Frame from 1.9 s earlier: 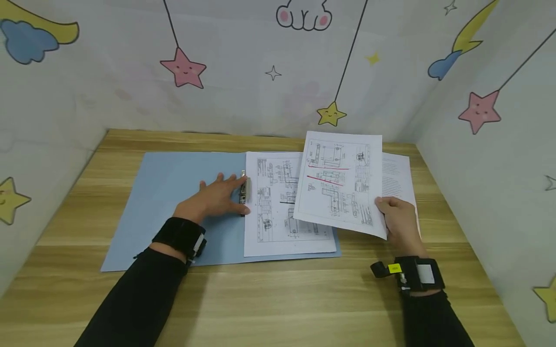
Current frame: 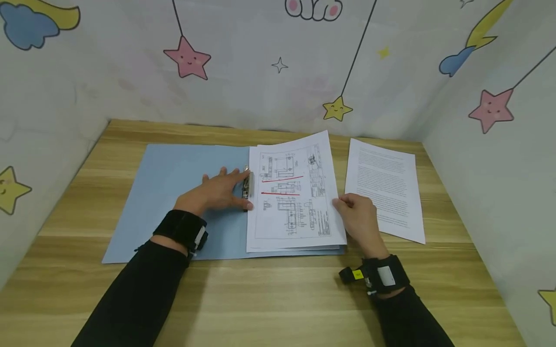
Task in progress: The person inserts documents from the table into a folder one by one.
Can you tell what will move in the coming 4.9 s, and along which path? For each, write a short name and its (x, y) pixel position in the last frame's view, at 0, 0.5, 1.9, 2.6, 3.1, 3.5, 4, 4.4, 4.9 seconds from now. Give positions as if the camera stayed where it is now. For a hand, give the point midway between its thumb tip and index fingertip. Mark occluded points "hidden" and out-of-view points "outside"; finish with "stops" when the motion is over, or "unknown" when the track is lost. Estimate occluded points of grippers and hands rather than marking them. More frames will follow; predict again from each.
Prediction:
full-page text sheet: (384, 188) (384, 188) (384, 188) (384, 188) (384, 188) (384, 188) (393, 187) (399, 187) (393, 174)
right hand: (329, 200) (324, 201) (325, 201) (344, 199) (385, 202) (407, 210) (409, 209) (417, 198) (417, 188)

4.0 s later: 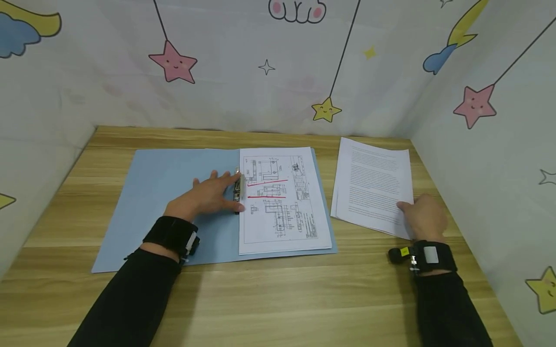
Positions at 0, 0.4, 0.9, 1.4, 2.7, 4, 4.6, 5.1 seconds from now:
full-page text sheet: (375, 185) (382, 183) (376, 171) (325, 181) (287, 197) (281, 198) stops
right hand: (399, 205) (406, 195) (405, 185) (357, 193) (321, 199) (318, 202) (320, 202) (348, 198)

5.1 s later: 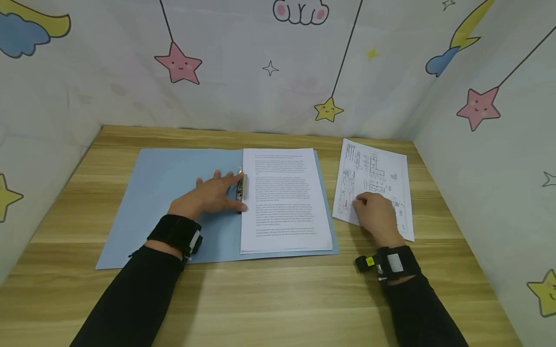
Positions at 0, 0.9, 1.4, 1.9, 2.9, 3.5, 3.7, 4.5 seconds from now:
technical drawing sheet with red stamp at lower left: (374, 187) (374, 187) (377, 187) (357, 189) (325, 192) (301, 195) (295, 197) (285, 199)
right hand: (350, 199) (396, 210) (400, 209) unknown

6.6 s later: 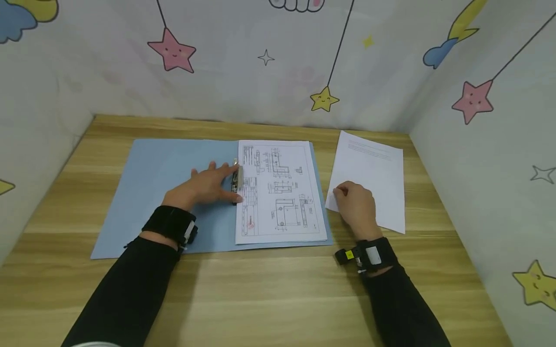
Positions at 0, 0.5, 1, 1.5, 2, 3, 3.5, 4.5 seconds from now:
mostly blank sheet with a few lines of text: (367, 179) (367, 179) (367, 179) (369, 180) (375, 163) (300, 182) (292, 190) (279, 191)
right hand: (330, 190) (359, 194) (383, 200) (389, 198) (407, 172) (331, 190) (324, 194) (312, 196)

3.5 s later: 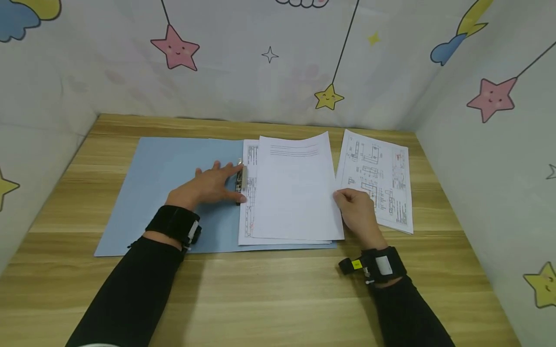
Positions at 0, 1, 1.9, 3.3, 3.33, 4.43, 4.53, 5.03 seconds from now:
mostly blank sheet with a few lines of text: (296, 189) (283, 190) stops
right hand: (329, 194) (316, 195) (317, 196) (378, 194) (380, 195) (404, 201) (404, 201) (414, 187)

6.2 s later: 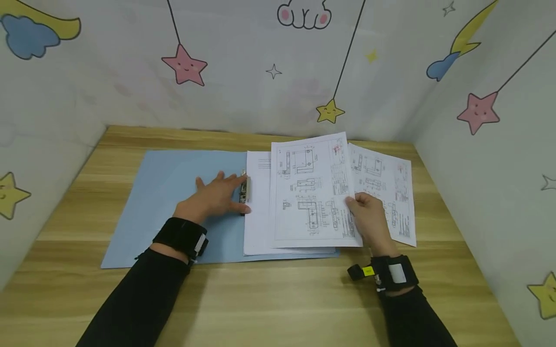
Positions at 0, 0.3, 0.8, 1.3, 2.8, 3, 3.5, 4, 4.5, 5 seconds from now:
technical drawing sheet with red stamp at upper right: (314, 193) (303, 199) (293, 201) stops
technical drawing sheet with red stamp at upper right: (381, 189) (381, 189) (381, 189) (381, 189) (381, 189) (381, 189) (381, 189) (381, 190) (385, 187) (395, 174)
right hand: (340, 199) (329, 201) (320, 202) (317, 201) (361, 198) (380, 202) (398, 209) (402, 206) (412, 193) (430, 182)

